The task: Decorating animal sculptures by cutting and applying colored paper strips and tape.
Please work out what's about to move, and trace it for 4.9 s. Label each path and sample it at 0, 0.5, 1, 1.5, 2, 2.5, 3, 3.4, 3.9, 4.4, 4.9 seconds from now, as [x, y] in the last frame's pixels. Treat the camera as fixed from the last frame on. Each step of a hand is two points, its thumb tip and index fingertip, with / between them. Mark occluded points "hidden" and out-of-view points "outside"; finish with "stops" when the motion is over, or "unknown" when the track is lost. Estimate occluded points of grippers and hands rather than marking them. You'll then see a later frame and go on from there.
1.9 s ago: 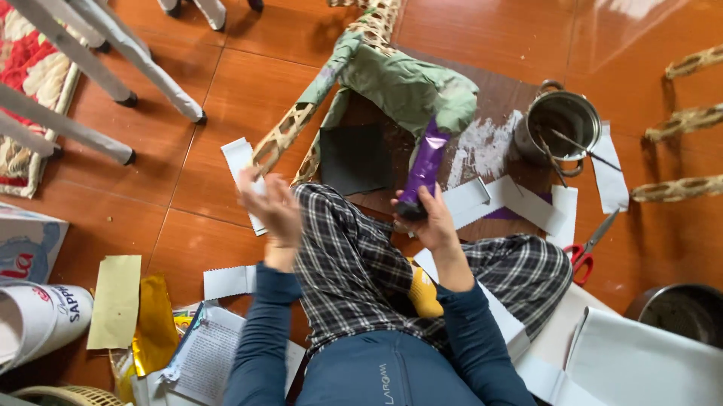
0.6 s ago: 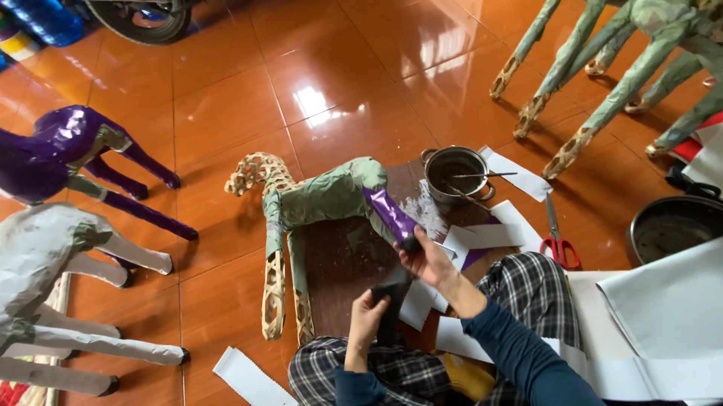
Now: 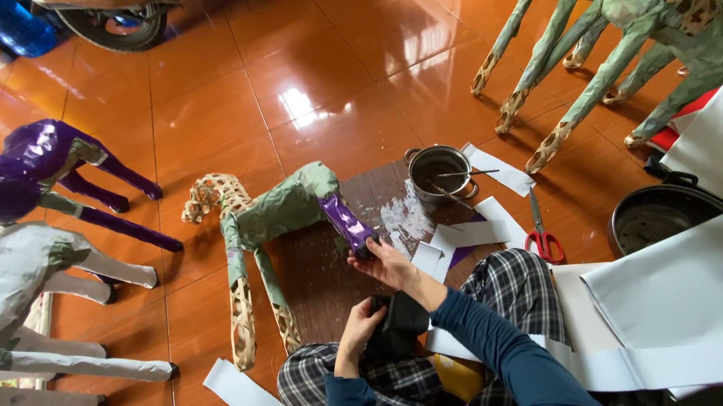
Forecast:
woven bamboo horse with green paper and one purple leg: [277, 212] [266, 210] [307, 181] [322, 187] stops
large black paper sheet: [398, 324] [398, 327] [402, 319] [382, 311] [382, 313] [384, 315] [393, 305] [395, 303] [396, 302] [388, 308] [376, 303]
left hand: [384, 309]/[389, 303] [383, 308]/[385, 304] [384, 306]/[390, 302] [362, 293]/[366, 290] [364, 295]/[366, 294] [373, 297]/[377, 298] [381, 296]/[390, 295] [382, 295]/[392, 291] [387, 300]/[392, 293] [379, 307]/[377, 298] [347, 309]/[339, 309]
right hand: [368, 239]/[356, 240] [351, 247]/[341, 248] [404, 204]/[394, 202] [417, 273]/[411, 275] [410, 286]/[410, 289] [392, 311]/[390, 304] [390, 315]/[394, 290] [390, 313]/[395, 288] [392, 310]/[394, 288] [401, 307]/[392, 291] [413, 279]/[407, 279]

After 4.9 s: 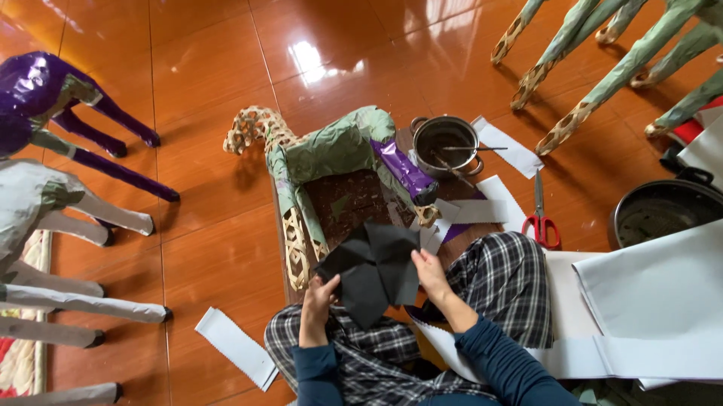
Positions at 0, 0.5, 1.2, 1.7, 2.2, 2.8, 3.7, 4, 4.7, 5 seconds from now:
large black paper sheet: [372, 268] [372, 262] [374, 260] [375, 254] [375, 255] [378, 251] stops
left hand: [343, 272]/[335, 272] [327, 262]/[326, 259] [334, 256]/[337, 260] [329, 258]/[336, 265] [356, 268]/[346, 262] [380, 273]/[377, 293] [384, 281]/[380, 269] [384, 275]/[382, 274] [380, 271]/[381, 282] [376, 270]/[379, 281]
right hand: [411, 249]/[405, 248] [422, 240]/[418, 243] [419, 235]/[416, 244] [422, 236]/[420, 243] [417, 238]/[417, 239] [416, 243]/[419, 249] [379, 272]/[380, 266] [388, 269]/[385, 266] [388, 273]/[385, 272] [388, 272]/[387, 276]

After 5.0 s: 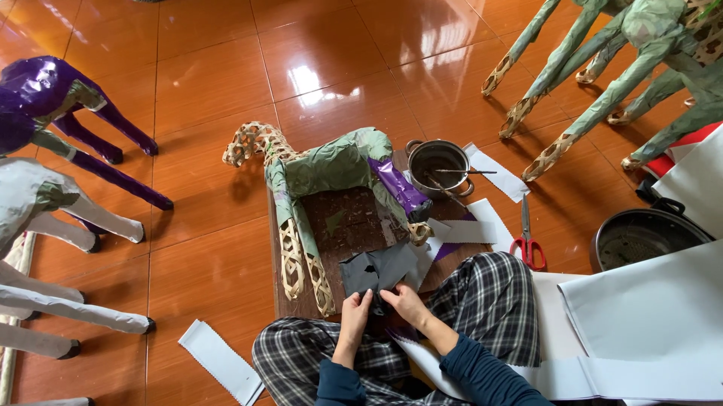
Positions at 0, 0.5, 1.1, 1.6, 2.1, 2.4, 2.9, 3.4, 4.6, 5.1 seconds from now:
large black paper sheet: [377, 271] [381, 267] [378, 267] [383, 269] [383, 268] [379, 267] [373, 280] [381, 279] [370, 295] [337, 318]
left hand: [370, 291]/[373, 302] [372, 289]/[374, 301] [375, 290]/[374, 300] [378, 293]/[378, 300] [374, 290]/[375, 298] [376, 291]/[374, 298] [356, 293]/[349, 288] [349, 293]/[347, 289] [368, 299]/[367, 293] [320, 321]/[320, 314]
right hand: [382, 293]/[381, 297] [387, 285]/[393, 295] [378, 295]/[378, 279] [387, 288]/[392, 296] [377, 296]/[384, 292] [379, 296]/[381, 287] [397, 289]/[401, 281] [407, 273]/[405, 274] [380, 293]/[382, 291] [424, 267]/[425, 263]

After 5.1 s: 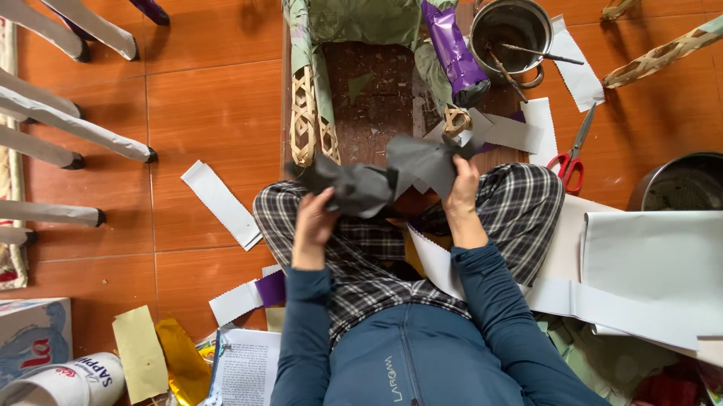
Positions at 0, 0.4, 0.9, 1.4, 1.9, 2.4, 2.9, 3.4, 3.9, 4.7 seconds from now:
large black paper sheet: [348, 187] [223, 224] [237, 272] [202, 272] stops
smaller black paper piece: [427, 164] [433, 175] [432, 172] [411, 169] [356, 188] [348, 177] [334, 180] [318, 183] [323, 187] [335, 167]
left hand: [331, 187]/[331, 180] [230, 277]/[229, 264] [229, 282]/[202, 300] [306, 176]/[307, 156] [331, 193]/[334, 189] [277, 196]/[311, 175] [300, 188]/[313, 183] [306, 186]/[325, 179] [281, 199]/[330, 184] [339, 182]/[342, 172]
right hand: [456, 154]/[458, 149] [459, 161]/[461, 159] [457, 164]/[448, 162] [400, 182]/[400, 170] [341, 235]/[344, 218] [363, 179]/[369, 166] [380, 175]/[368, 124] [363, 223]/[327, 189] [359, 176]/[355, 167] [349, 153]/[349, 148]

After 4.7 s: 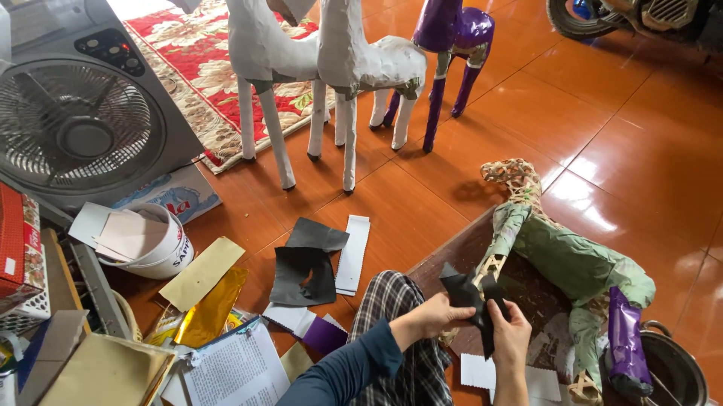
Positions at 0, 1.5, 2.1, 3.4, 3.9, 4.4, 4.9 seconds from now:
woven bamboo horse with green paper and one purple leg: [561, 257] [549, 252] [547, 252] [545, 253] [547, 254] [550, 254] [554, 256]
smaller black paper piece: [474, 299] [472, 305] [485, 309] [483, 304] [481, 305] [482, 290] [482, 293]
left hand: [472, 310]/[475, 307] [482, 302]/[466, 273] [489, 303]/[471, 284] [482, 300]/[468, 285] [482, 300]/[468, 286] [475, 274]/[472, 281] [479, 294]/[470, 297]
right hand: [493, 302]/[493, 300] [462, 330]/[461, 327] [479, 331]/[497, 320] [484, 314]/[496, 309] [474, 326]/[486, 316] [468, 298]/[489, 293] [484, 308]/[499, 283]

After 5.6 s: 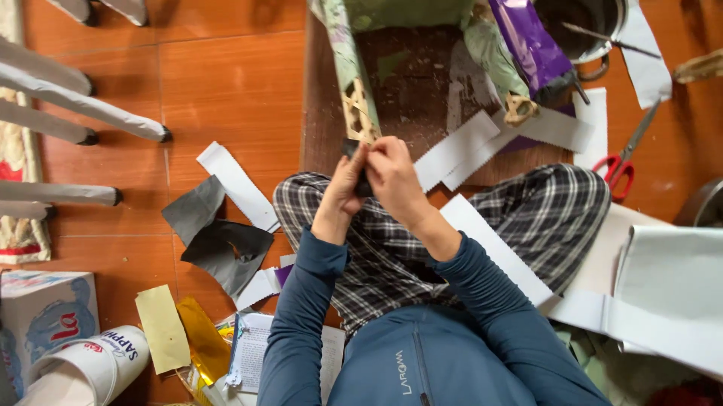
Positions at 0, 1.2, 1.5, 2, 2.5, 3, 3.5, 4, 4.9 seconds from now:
woven bamboo horse with green paper and one purple leg: [407, 17] outside outside outside outside outside outside outside [372, 11]
smaller black paper piece: [360, 167] [368, 189] [367, 192] [371, 192] [372, 182] [351, 184] [351, 184] [351, 184] hidden
long purple strip with white backing: hidden [583, 143] [566, 8] [509, 50] [571, 160] [446, 174] [435, 160] [443, 158] [457, 167]
left hand: [363, 143]/[369, 149] [373, 164]/[371, 160] [365, 172]/[370, 174] [369, 172]/[375, 166] [345, 151]/[379, 161] [302, 173]/[336, 161] [330, 162]/[332, 161] [331, 161]/[339, 172] [369, 160]/[334, 150]
right hand: [363, 163]/[363, 162] [600, 135]/[598, 129] [580, 17]/[579, 24] [518, 62]/[514, 54] [472, 145]/[453, 109] [357, 168]/[337, 156] [381, 169]/[374, 198] [383, 176]/[384, 170] [381, 178]/[382, 180]

